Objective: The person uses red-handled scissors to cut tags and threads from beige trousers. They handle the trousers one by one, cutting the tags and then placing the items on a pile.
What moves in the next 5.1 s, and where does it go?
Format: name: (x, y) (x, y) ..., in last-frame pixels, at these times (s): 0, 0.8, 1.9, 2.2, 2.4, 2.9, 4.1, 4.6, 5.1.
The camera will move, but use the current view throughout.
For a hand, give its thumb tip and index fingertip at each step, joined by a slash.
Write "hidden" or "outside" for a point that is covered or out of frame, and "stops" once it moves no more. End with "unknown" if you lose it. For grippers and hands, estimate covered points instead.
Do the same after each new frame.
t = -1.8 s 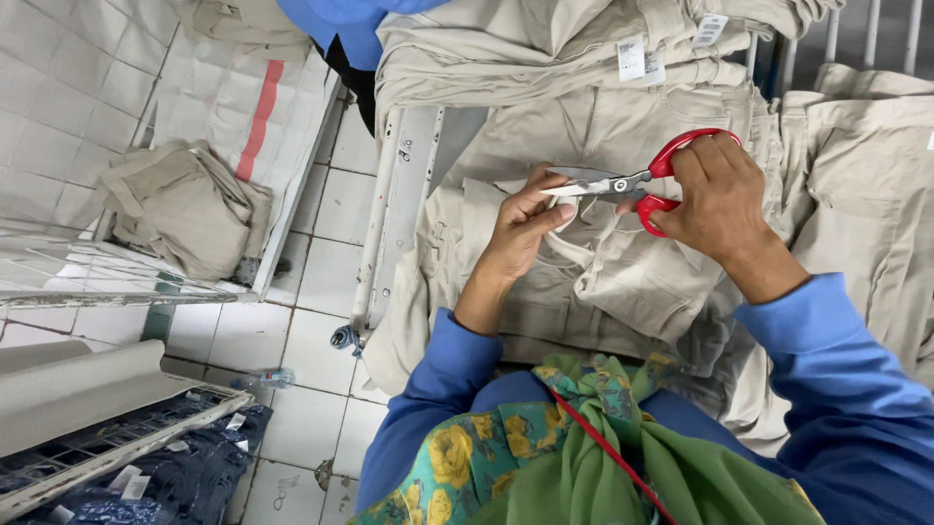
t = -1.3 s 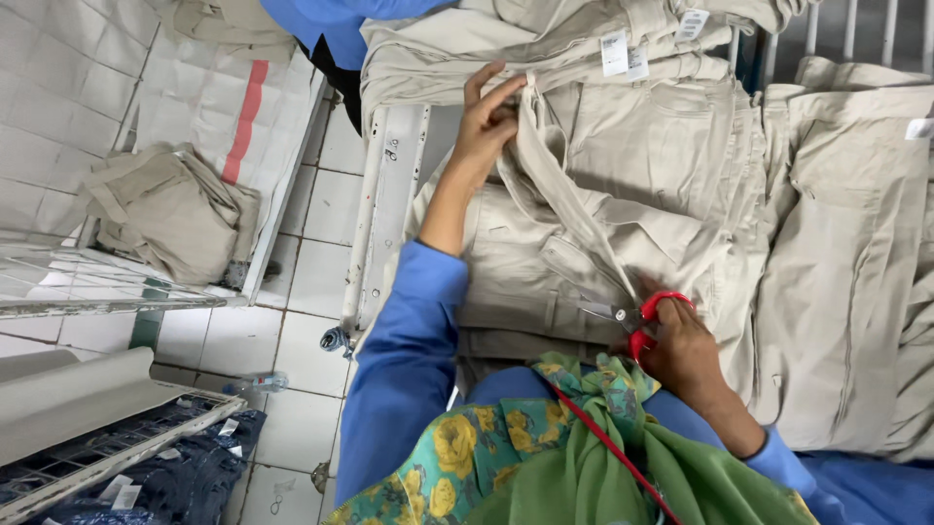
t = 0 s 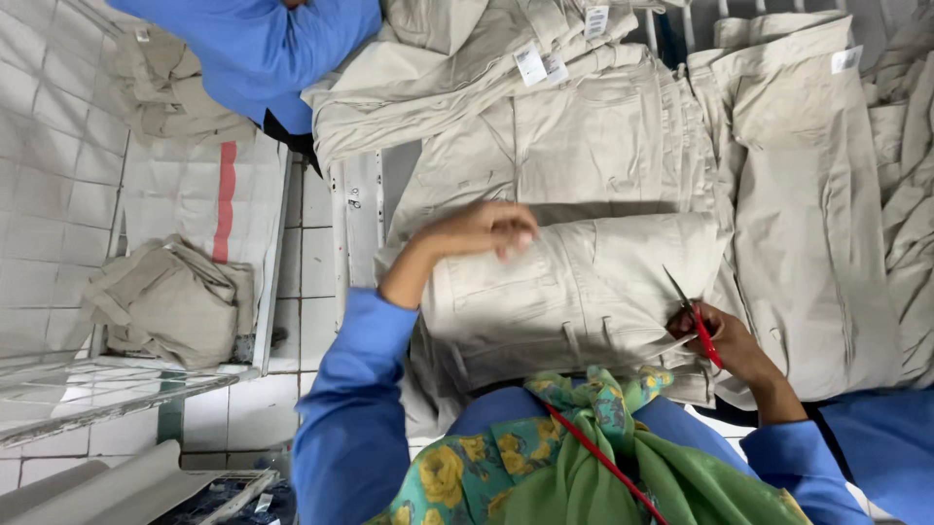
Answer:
red-handled scissors: (695, 319) (662, 101) (697, 179) (578, 212) (558, 226) (601, 218) (581, 210) (604, 196) (601, 196)
beige trousers: (569, 284) (580, 149) (610, 143) (578, 151) (573, 149) (574, 151) (566, 151) stops
left hand: (519, 241)/(534, 230) (524, 166)/(521, 150) (551, 170)/(551, 175) (520, 206)/(522, 190) (516, 207)/(520, 187) (512, 207)/(504, 190) (513, 201)/(520, 187) (512, 196)/(523, 172) (528, 217)/(537, 195)
right hand: (677, 344)/(676, 321) (652, 106)/(667, 110) (656, 192)/(675, 187) (530, 227)/(554, 222) (530, 230)/(546, 229) (587, 234)/(624, 217) (549, 219)/(561, 213) (578, 217)/(604, 176) (580, 227)/(638, 193)

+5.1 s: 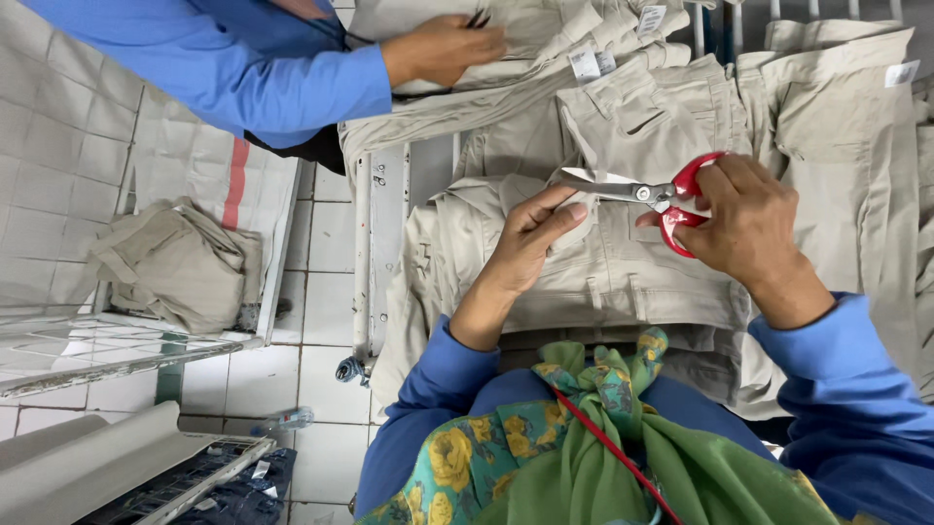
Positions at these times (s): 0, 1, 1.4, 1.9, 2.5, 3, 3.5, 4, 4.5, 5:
red-handled scissors: (657, 194) (653, 213) (661, 192) (699, 191) (696, 196) (597, 244) (691, 181) (720, 173) (735, 191) (690, 203)
beige trousers: (620, 146) (622, 174) (609, 173) (604, 176) (603, 174) (590, 197) (585, 197) (597, 204) (602, 211) (583, 217)
left hand: (580, 209)/(591, 187) (610, 128)/(616, 107) (625, 172)/(634, 157) (640, 202)/(648, 179) (635, 213)/(649, 193) (580, 153)/(571, 148) (649, 163)/(660, 144) (674, 203)/(681, 178) (669, 215)/(675, 182) (627, 226)/(644, 212)
right hand: (631, 224)/(696, 194) (603, 218)/(623, 206) (632, 202)/(651, 197) (657, 203)/(676, 186) (673, 214)/(735, 193) (578, 262)/(599, 236) (650, 190)/(672, 177) (674, 197)/(692, 177) (711, 213)/(778, 177) (656, 227)/(658, 202)

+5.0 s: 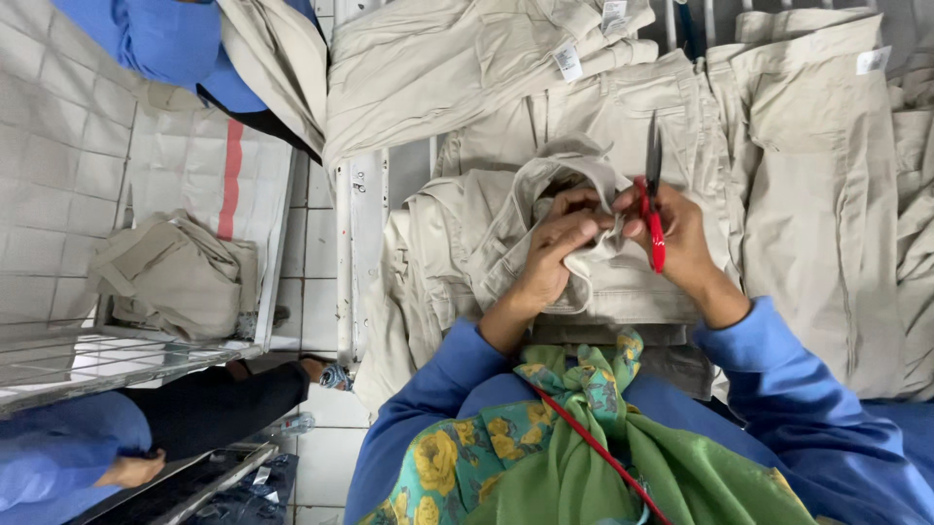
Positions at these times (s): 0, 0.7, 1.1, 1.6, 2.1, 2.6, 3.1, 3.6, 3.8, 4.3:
red-handled scissors: (651, 201) (665, 215) (638, 215) (683, 198) (655, 193) (632, 194) (608, 256) (626, 199) (604, 188) (588, 181)
beige trousers: (547, 219) (556, 223) (542, 233) (563, 229) (559, 235) (535, 239) (522, 232) stops
left hand: (587, 227)/(605, 212) (572, 166)/(571, 148) (591, 190)/(598, 181) (587, 207)/(600, 174) (586, 220)/(592, 190) (560, 271)/(553, 227) (565, 233)/(518, 184) (557, 198)/(553, 177) (553, 196)/(546, 185) (535, 171)/(536, 164)
right hand: (618, 227)/(621, 202) (601, 228)/(619, 218) (616, 212)/(625, 199) (647, 229)/(689, 184) (638, 206)/(699, 184) (591, 215)/(612, 193) (566, 267)/(584, 250) (579, 204)/(597, 193) (573, 189)/(590, 182) (559, 192)/(568, 179)

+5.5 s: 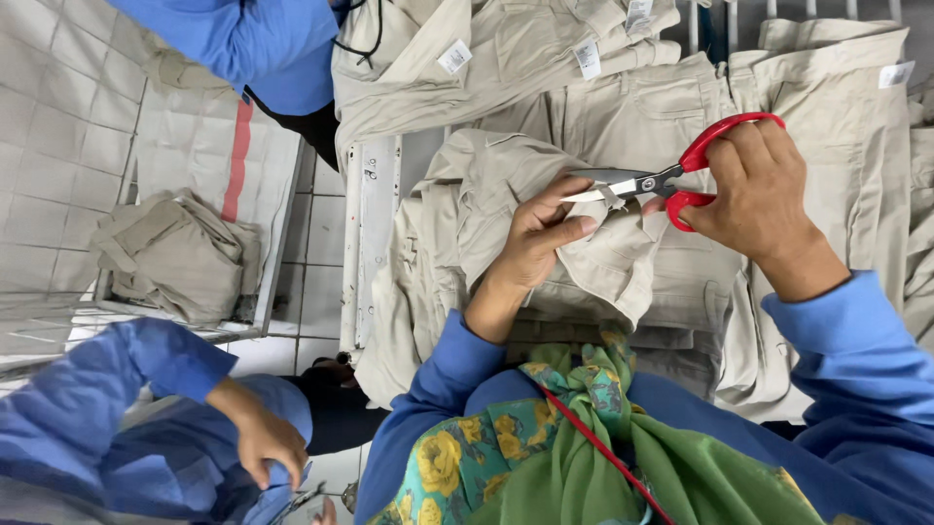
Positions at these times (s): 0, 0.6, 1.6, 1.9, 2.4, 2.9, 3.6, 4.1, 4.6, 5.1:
red-handled scissors: (661, 179) (617, 187) (526, 205) (578, 169) (607, 179) (617, 185) (644, 306) (670, 315) (694, 323) (591, 416)
beige trousers: (555, 226) (538, 221) (536, 248) (544, 246) (564, 242) (561, 244) (585, 205) (595, 171) (606, 134) (606, 134)
left hand: (591, 224)/(594, 182) (588, 261)/(569, 187) (489, 199)/(482, 188) (514, 213)/(520, 198) (515, 224)/(519, 175) (516, 233)/(529, 181) (492, 107)/(489, 98) unknown
right hand: (643, 205)/(705, 161) (571, 205)/(600, 186) (509, 209)/(525, 196) (543, 199)/(552, 184) (584, 212)/(632, 151) (593, 212)/(665, 182) (658, 327)/(664, 316) unknown

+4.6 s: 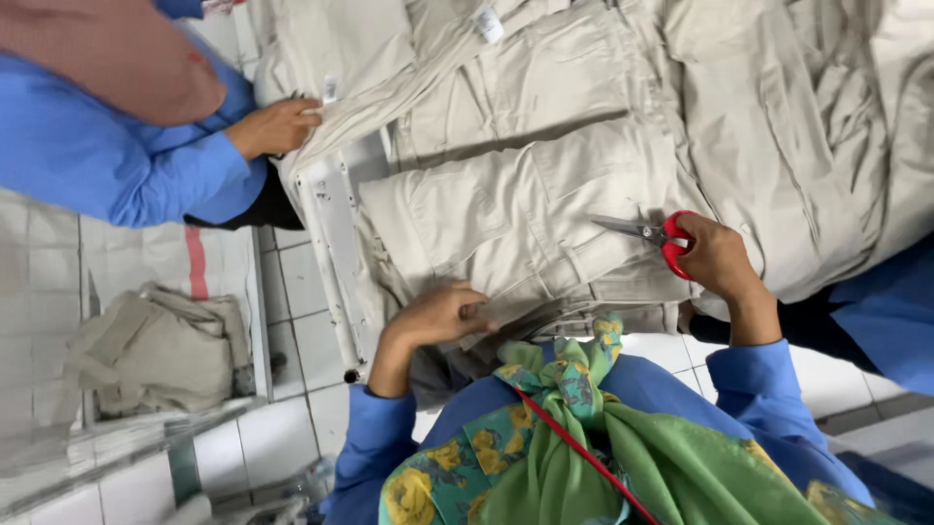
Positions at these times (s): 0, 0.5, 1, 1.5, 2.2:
red-handled scissors: (657, 235) (599, 350) (583, 443) (574, 487) (533, 353)
left hand: (494, 323)/(487, 306) (517, 209)/(505, 166) (523, 390)/(532, 307) (509, 328)/(527, 270) (513, 311)/(538, 267)
right hand: (671, 257)/(672, 233) (599, 369)/(610, 363) (567, 451)/(587, 460) (545, 484)/(559, 492) (529, 331)/(525, 343)

